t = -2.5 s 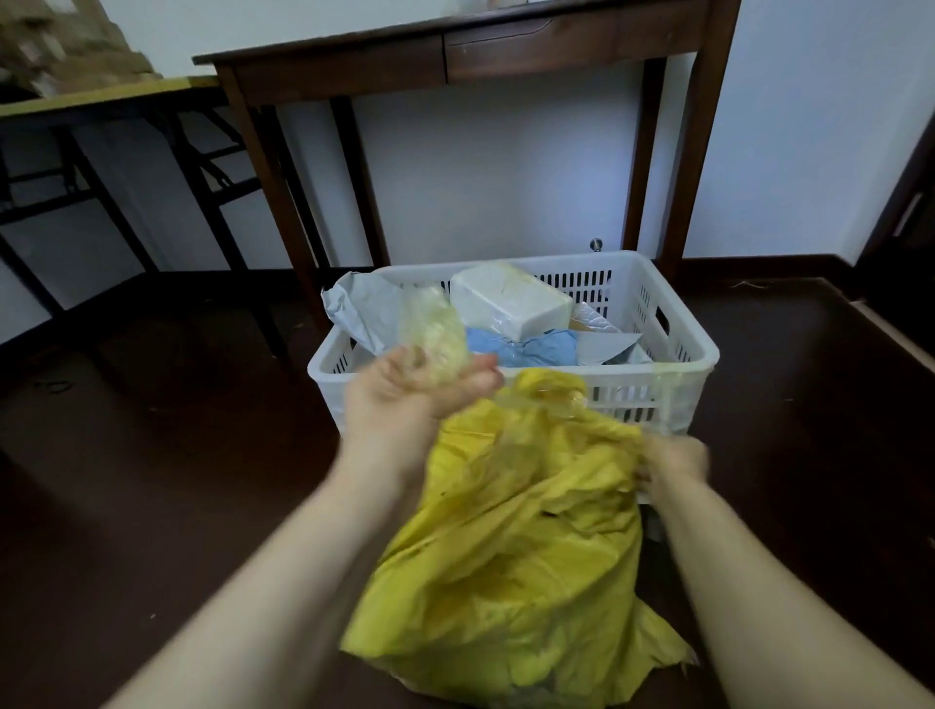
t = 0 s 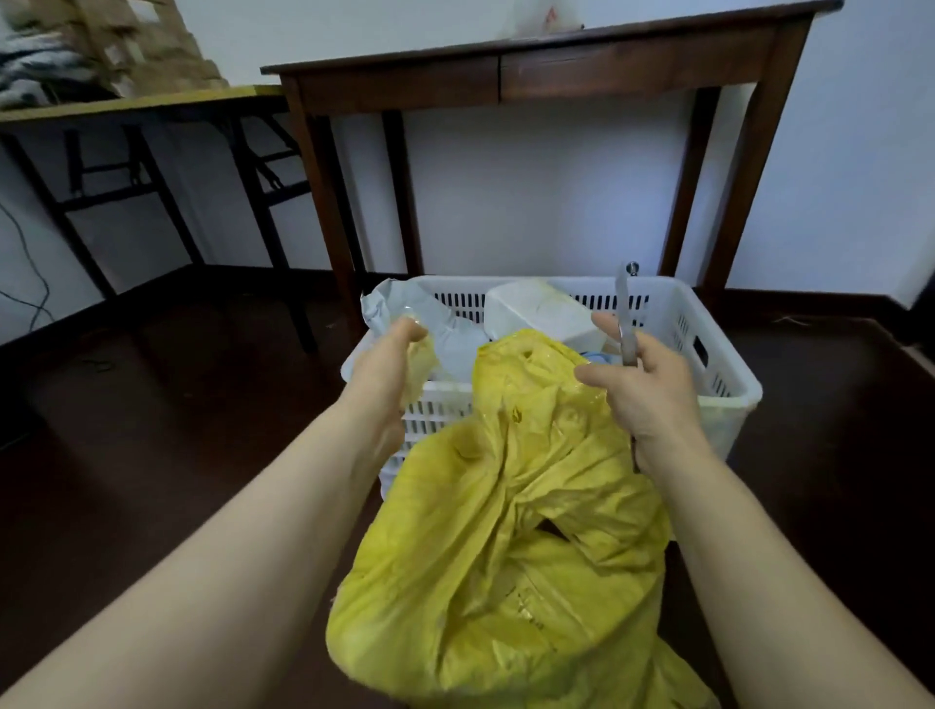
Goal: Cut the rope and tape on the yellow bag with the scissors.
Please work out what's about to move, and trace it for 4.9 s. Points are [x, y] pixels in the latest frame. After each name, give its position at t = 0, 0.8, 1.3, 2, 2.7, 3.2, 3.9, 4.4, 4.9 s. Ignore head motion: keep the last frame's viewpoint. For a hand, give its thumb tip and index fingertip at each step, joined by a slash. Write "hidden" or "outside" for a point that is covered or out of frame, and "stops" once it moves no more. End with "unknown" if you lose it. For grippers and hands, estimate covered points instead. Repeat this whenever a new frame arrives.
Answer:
yellow woven bag: [508, 534] [508, 534] [508, 534] [508, 534] [508, 534] [508, 534] [558, 560] [529, 561] [554, 550]
slim metal utility knife: [630, 358] outside outside hidden hidden hidden [746, 422] [587, 418] [671, 421]
crumpled strip of yellowish clear tape: [419, 365] [841, 312] outside hidden hidden hidden hidden hidden hidden
left hand: [424, 322]/[430, 341] [715, 323]/[731, 339] outside unknown
right hand: [572, 365]/[587, 317] [867, 301]/[885, 310] outside unknown

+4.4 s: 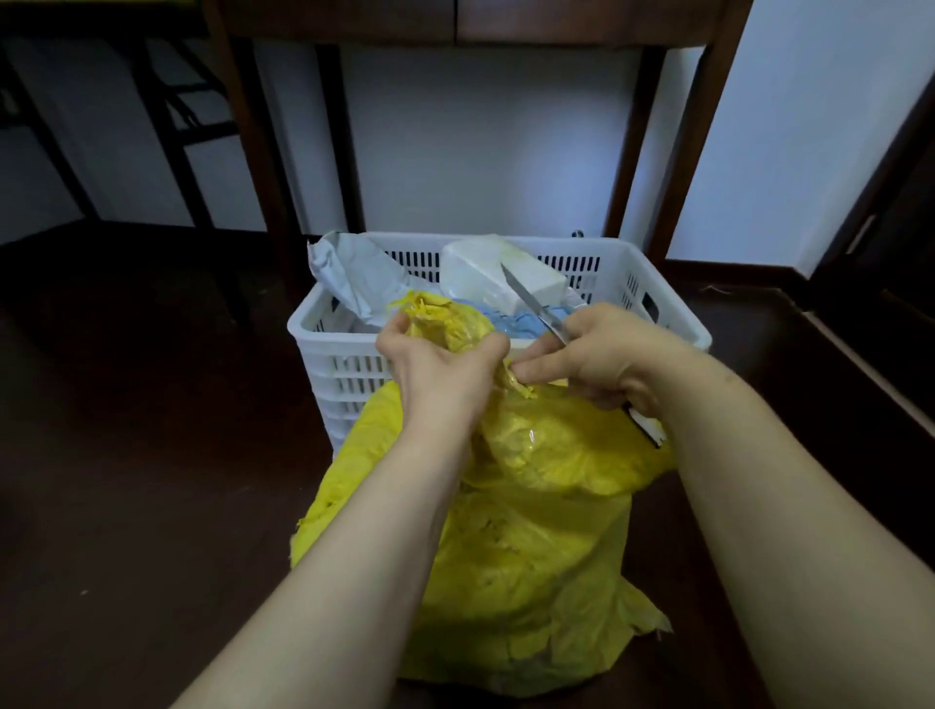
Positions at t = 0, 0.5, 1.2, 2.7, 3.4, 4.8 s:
yellow woven bag: [497, 512] [529, 498] [518, 483] stops
slim metal utility knife: [574, 348] [668, 339] [672, 324] [624, 337] [585, 316] [672, 312]
left hand: [512, 332]/[406, 313] [481, 332]/[407, 286] [551, 351]/[564, 308] [538, 292]/[538, 299] [542, 295]/[542, 297] [547, 326]/[507, 292]
right hand: [513, 375]/[523, 370] [578, 365]/[610, 368] [597, 330]/[616, 328] [593, 327]/[615, 373] [585, 311]/[603, 336] [599, 334]/[624, 334]

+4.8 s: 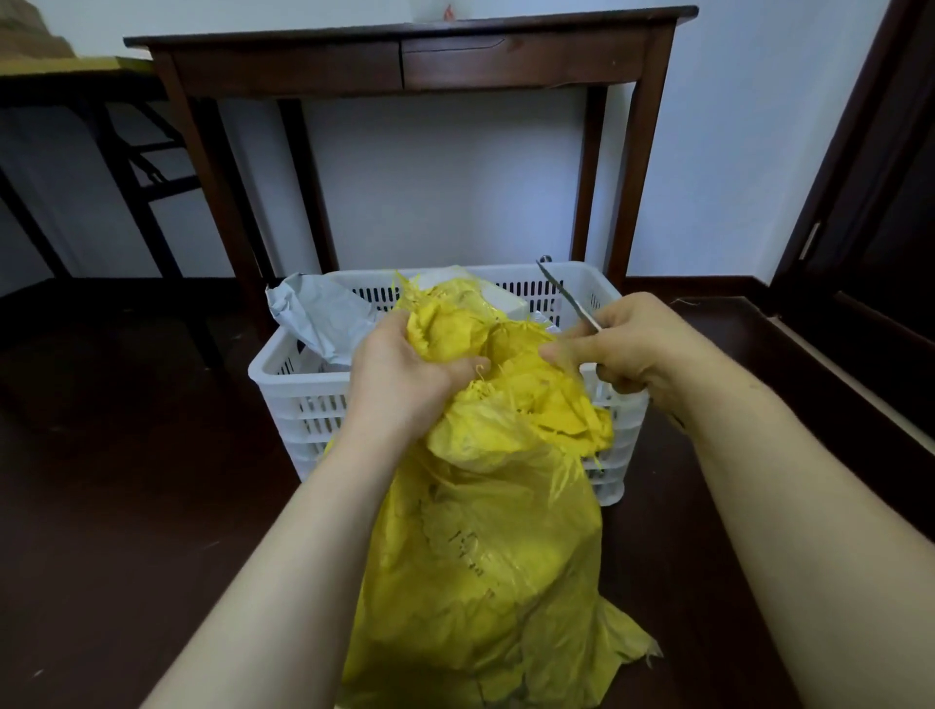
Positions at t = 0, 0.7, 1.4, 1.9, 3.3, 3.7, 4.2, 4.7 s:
yellow woven bag: [482, 512] [485, 518] [477, 511] [475, 523] [469, 553] [471, 556] [472, 541] [466, 532]
slim metal utility knife: [602, 333] [554, 360] [523, 339] [482, 340] [470, 364] [483, 361] [537, 335] [575, 342]
left hand: [485, 356]/[446, 326] [459, 351]/[371, 255] [466, 341]/[435, 283] [428, 337]/[430, 345] [436, 367]/[427, 375] [447, 395]/[443, 400] [454, 368]/[448, 361] [408, 325]/[401, 350]
right hand: [537, 359]/[560, 358] [540, 363]/[547, 398] [504, 332]/[518, 354] [467, 342]/[478, 374] [474, 367]/[499, 380] [496, 375]/[496, 389] [492, 349]/[516, 365] [538, 359]/[547, 356]

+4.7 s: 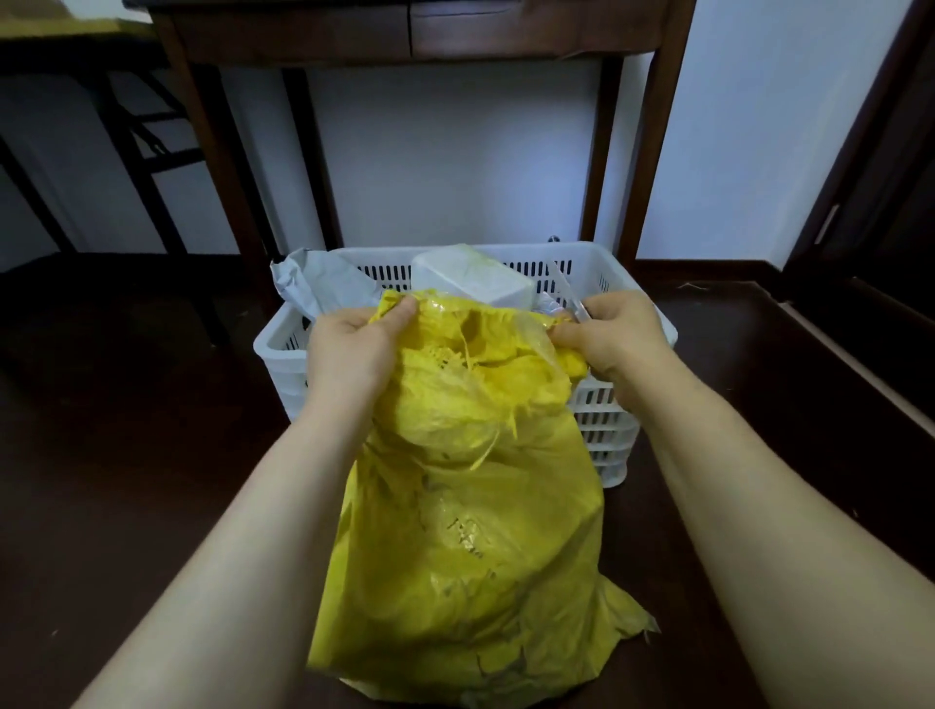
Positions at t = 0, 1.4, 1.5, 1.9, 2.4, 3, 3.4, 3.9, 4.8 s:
yellow woven bag: [470, 504] [478, 512] [477, 511] [475, 510] [474, 506] [478, 491] stops
slim metal utility knife: [584, 317] [516, 340] [515, 339] [510, 332] [516, 336] [532, 339] [513, 305] [540, 315] [555, 308]
left hand: [414, 297]/[407, 322] [461, 335]/[461, 330] [459, 334]/[460, 327] [452, 331]/[451, 318] [444, 332]/[443, 318] [428, 329]/[450, 275] [422, 335]/[449, 278] [415, 332]/[436, 277] [416, 332]/[430, 288]
right hand: [546, 334]/[556, 331] [505, 338]/[516, 353] [505, 336]/[516, 351] [498, 332]/[504, 351] [480, 324]/[492, 334] [495, 306]/[480, 329] [499, 299]/[508, 325] [505, 297]/[516, 307] [513, 289]/[521, 298]

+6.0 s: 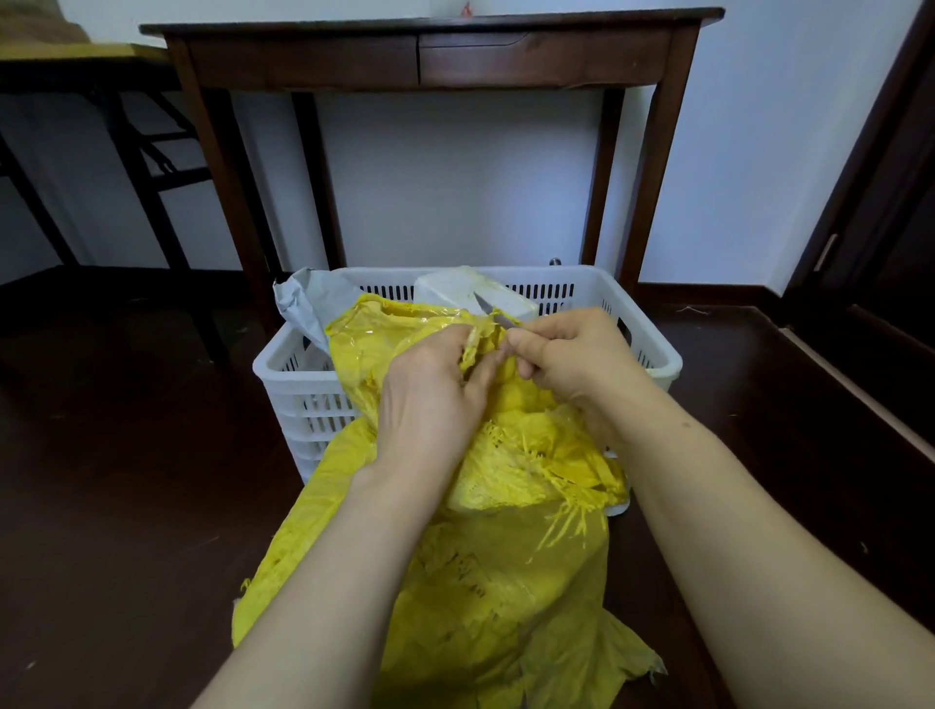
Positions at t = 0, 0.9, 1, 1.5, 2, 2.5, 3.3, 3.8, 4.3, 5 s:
yellow woven bag: [482, 526] [462, 532] [452, 542] [481, 555] [475, 572] [476, 566] [477, 562] [477, 561] [473, 560] [463, 545]
slim metal utility knife: [526, 339] [624, 353] [608, 343] [593, 407] [565, 393] [563, 408] [531, 416] [515, 403] [572, 344] [627, 376]
left hand: [506, 338]/[482, 334] [394, 338]/[368, 334] [366, 364]/[312, 296] [433, 429]/[441, 403] [483, 418]/[468, 398] [490, 458]/[485, 404] [468, 406]/[457, 381] [470, 401]/[461, 379] [470, 416]/[468, 394] [344, 364]/[333, 339]
right hand: [504, 338]/[501, 367] [577, 356]/[588, 356] [564, 356]/[570, 351] [577, 454]/[575, 439] [500, 420]/[532, 421] [515, 437]/[537, 434] [533, 416]/[535, 446] [508, 402]/[513, 417] [560, 334]/[542, 344] [585, 393]/[591, 392]

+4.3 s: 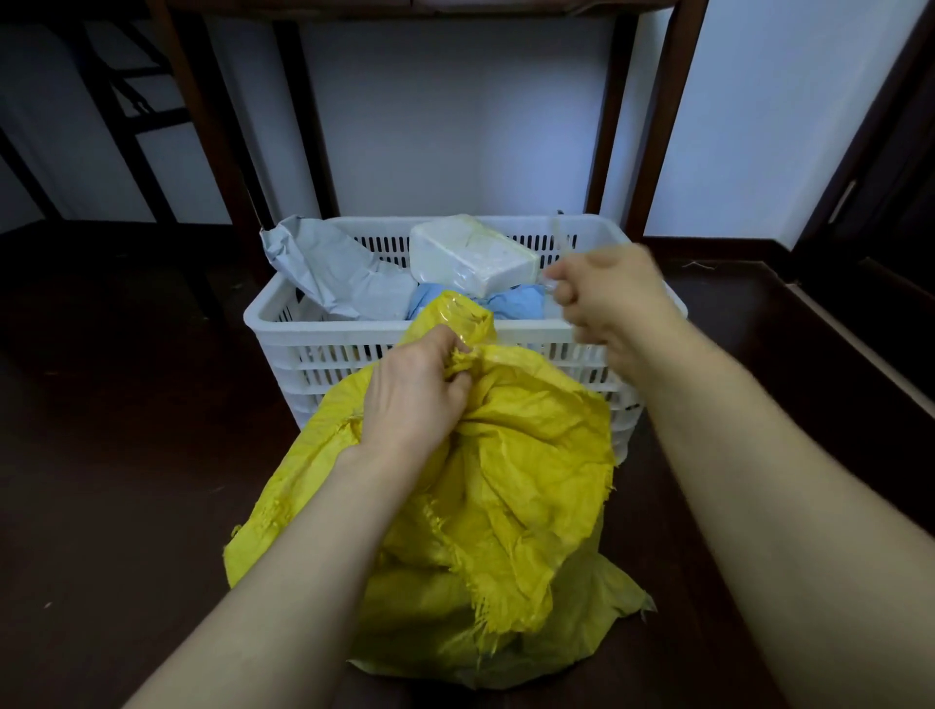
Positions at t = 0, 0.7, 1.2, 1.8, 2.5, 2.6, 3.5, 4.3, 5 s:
slim metal utility knife: [573, 285] [629, 321] [588, 305] [562, 313] [533, 303] [523, 293] [500, 324] [498, 317] [494, 313]
left hand: [465, 362]/[463, 339] [331, 307]/[318, 280] [464, 350]/[441, 347] [426, 332]/[452, 286] [436, 316]/[433, 309] [435, 313]/[433, 305] [443, 309]/[442, 295] [421, 308]/[432, 290] [425, 307]/[435, 286]
right hand: [560, 275]/[541, 284] [584, 339]/[591, 338] [565, 321]/[571, 322] [509, 325]/[535, 315] [516, 299]/[513, 337] [495, 277]/[505, 327] [487, 323]/[504, 366] [487, 312]/[503, 335] [474, 308]/[487, 324]

